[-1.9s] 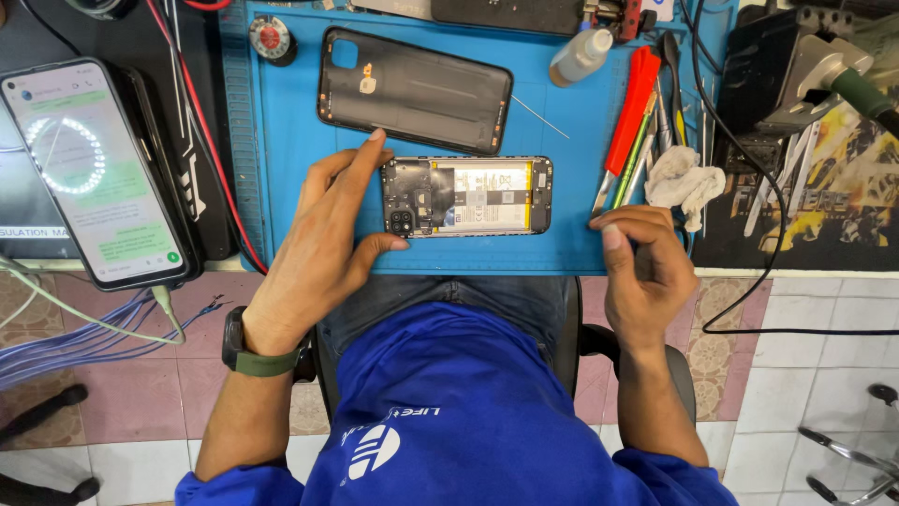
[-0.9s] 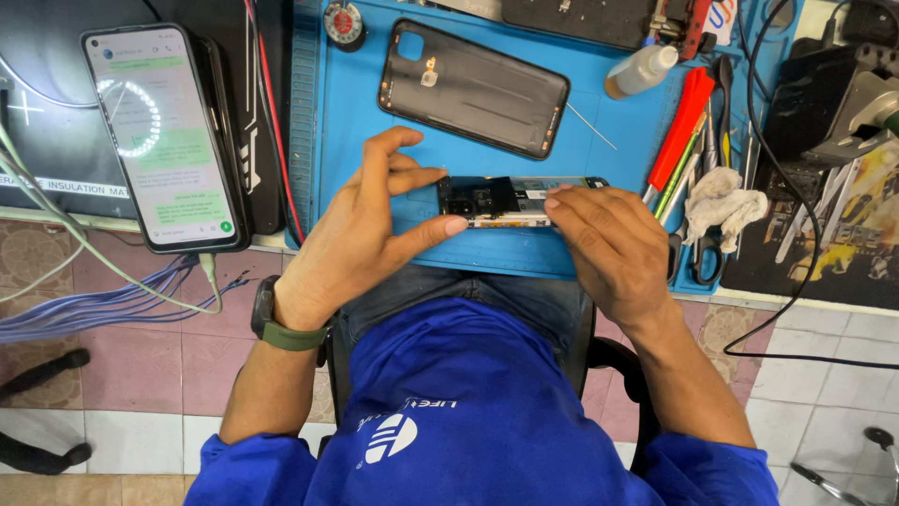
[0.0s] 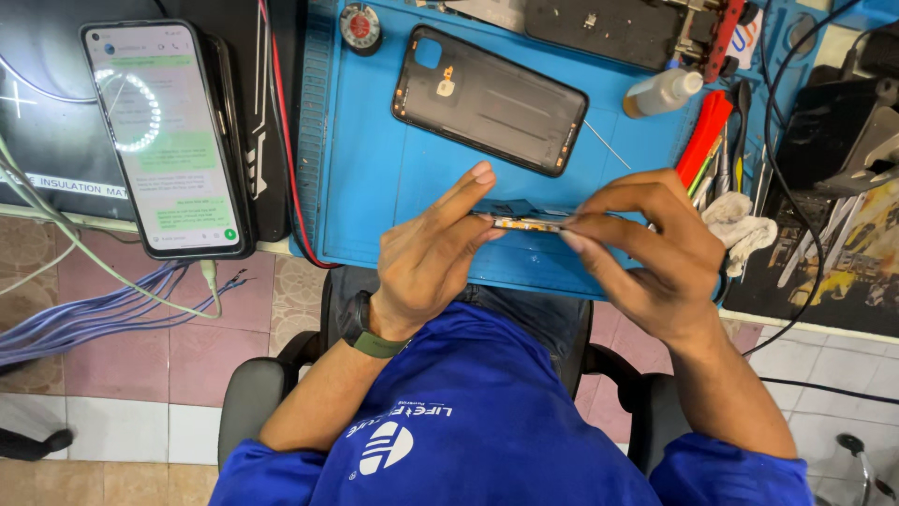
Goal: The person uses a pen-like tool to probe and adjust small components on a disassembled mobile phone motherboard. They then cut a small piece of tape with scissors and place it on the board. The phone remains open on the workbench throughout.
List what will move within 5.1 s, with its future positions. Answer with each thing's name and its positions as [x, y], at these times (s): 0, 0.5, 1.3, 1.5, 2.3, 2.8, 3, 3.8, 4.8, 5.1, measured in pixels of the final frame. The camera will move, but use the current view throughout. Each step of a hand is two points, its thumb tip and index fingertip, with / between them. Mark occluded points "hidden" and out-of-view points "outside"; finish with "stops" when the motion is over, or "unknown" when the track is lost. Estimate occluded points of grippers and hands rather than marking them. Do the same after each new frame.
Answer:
opened phone with exposed internals: [538, 218] [547, 238] [541, 239] [542, 238] [541, 242] [544, 239] [545, 239] [532, 229] stops
silver pen-like precision knife: hidden hidden [837, 265] [817, 268] [698, 287] [676, 293] [668, 298] [615, 314] stops
left hand: [501, 226]/[483, 216] [484, 230]/[468, 225] [509, 235]/[472, 220] [512, 238]/[475, 218] [519, 251]/[479, 229] [519, 246]/[477, 225] [522, 248]/[482, 225] [516, 246]/[473, 226] stops
right hand: [570, 236]/[578, 223] [700, 209]/[712, 207] [803, 219]/[804, 200] [825, 234]/[818, 208] [594, 242]/[604, 227] [580, 243]/[599, 230] [574, 243]/[593, 229] [538, 261]/[545, 251] stops

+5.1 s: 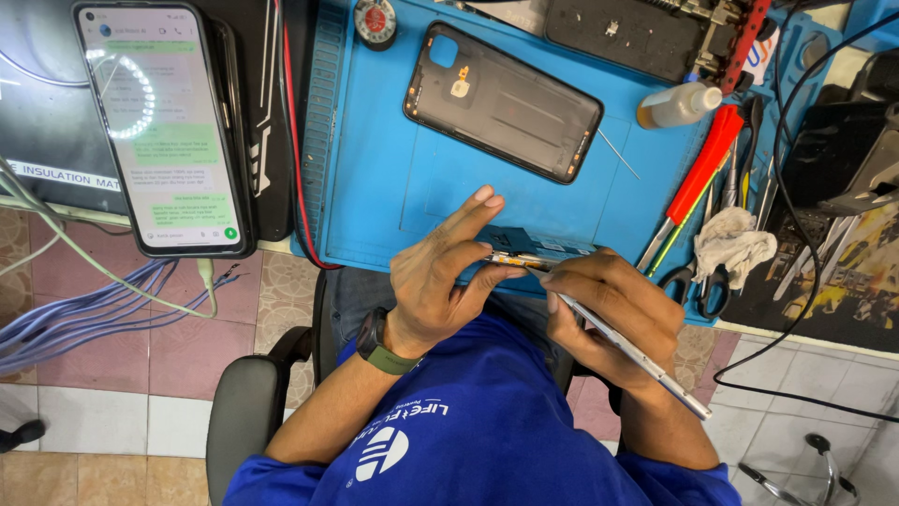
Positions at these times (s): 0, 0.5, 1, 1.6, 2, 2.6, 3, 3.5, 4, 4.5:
silver pen-like precision knife: [620, 344] [621, 343] [621, 343] [622, 341] [621, 342] [621, 339] [621, 339] [657, 316] [661, 293] [658, 293]
left hand: [521, 269]/[483, 248] [514, 249]/[502, 205] [527, 249]/[534, 198] [526, 266]/[540, 215] [524, 264]/[542, 212] [516, 261]/[536, 210] [514, 264]/[533, 210] [515, 262]/[535, 211] [520, 260]/[538, 210] [523, 259]/[539, 212]
right hand: [546, 283]/[552, 275] [550, 283]/[554, 275] [551, 281]/[555, 273] [549, 280]/[553, 272] [549, 280]/[554, 274] [549, 277]/[555, 273] [552, 278]/[556, 272] [559, 276]/[565, 262] stops

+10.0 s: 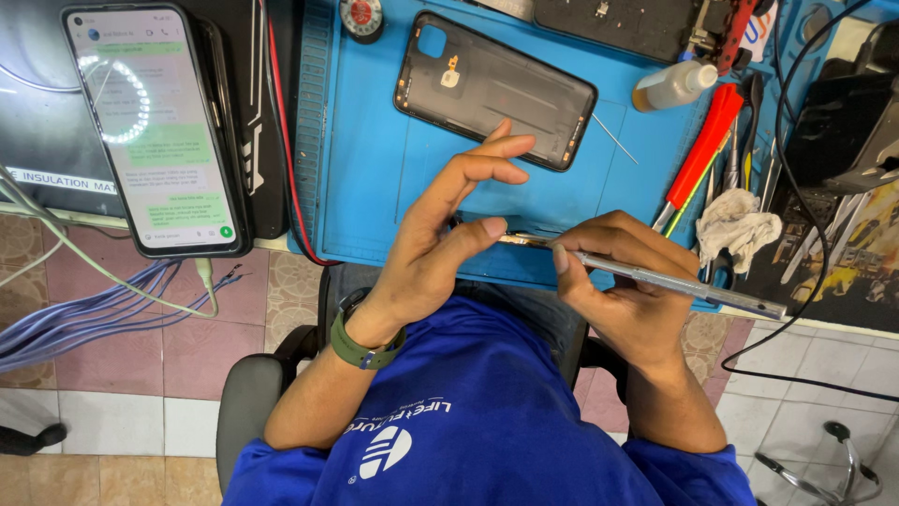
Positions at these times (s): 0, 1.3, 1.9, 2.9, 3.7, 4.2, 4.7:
silver pen-like precision knife: [656, 278] [665, 281] [647, 282] [625, 277] [623, 282] stops
left hand: [498, 230]/[518, 191] [504, 242]/[528, 191] [507, 228]/[532, 180] [506, 216]/[532, 187] stops
right hand: [553, 248]/[561, 243] [549, 248]/[557, 244] [539, 249]/[543, 236] [533, 248]/[537, 225] stops

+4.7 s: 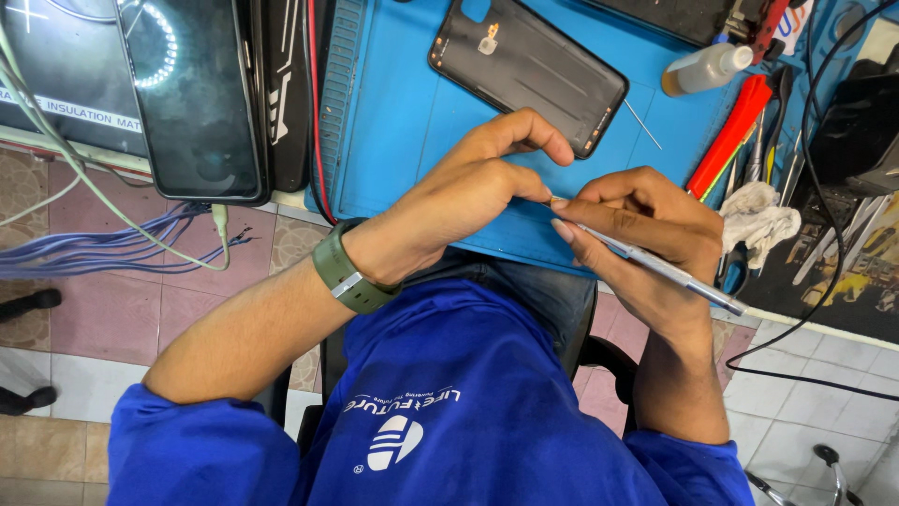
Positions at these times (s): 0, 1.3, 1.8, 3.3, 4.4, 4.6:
opened phone with exposed internals: [555, 198] [553, 211] [552, 212] [559, 218] stops
silver pen-like precision knife: [646, 259] [665, 271] stops
left hand: [542, 189]/[565, 165] [250, 177]/[201, 92] [510, 213]/[497, 160] [534, 211]/[550, 172] stops
right hand: [558, 228]/[563, 200] [571, 236]/[574, 211] [563, 235]/[565, 207] [569, 250]/[570, 221] stops

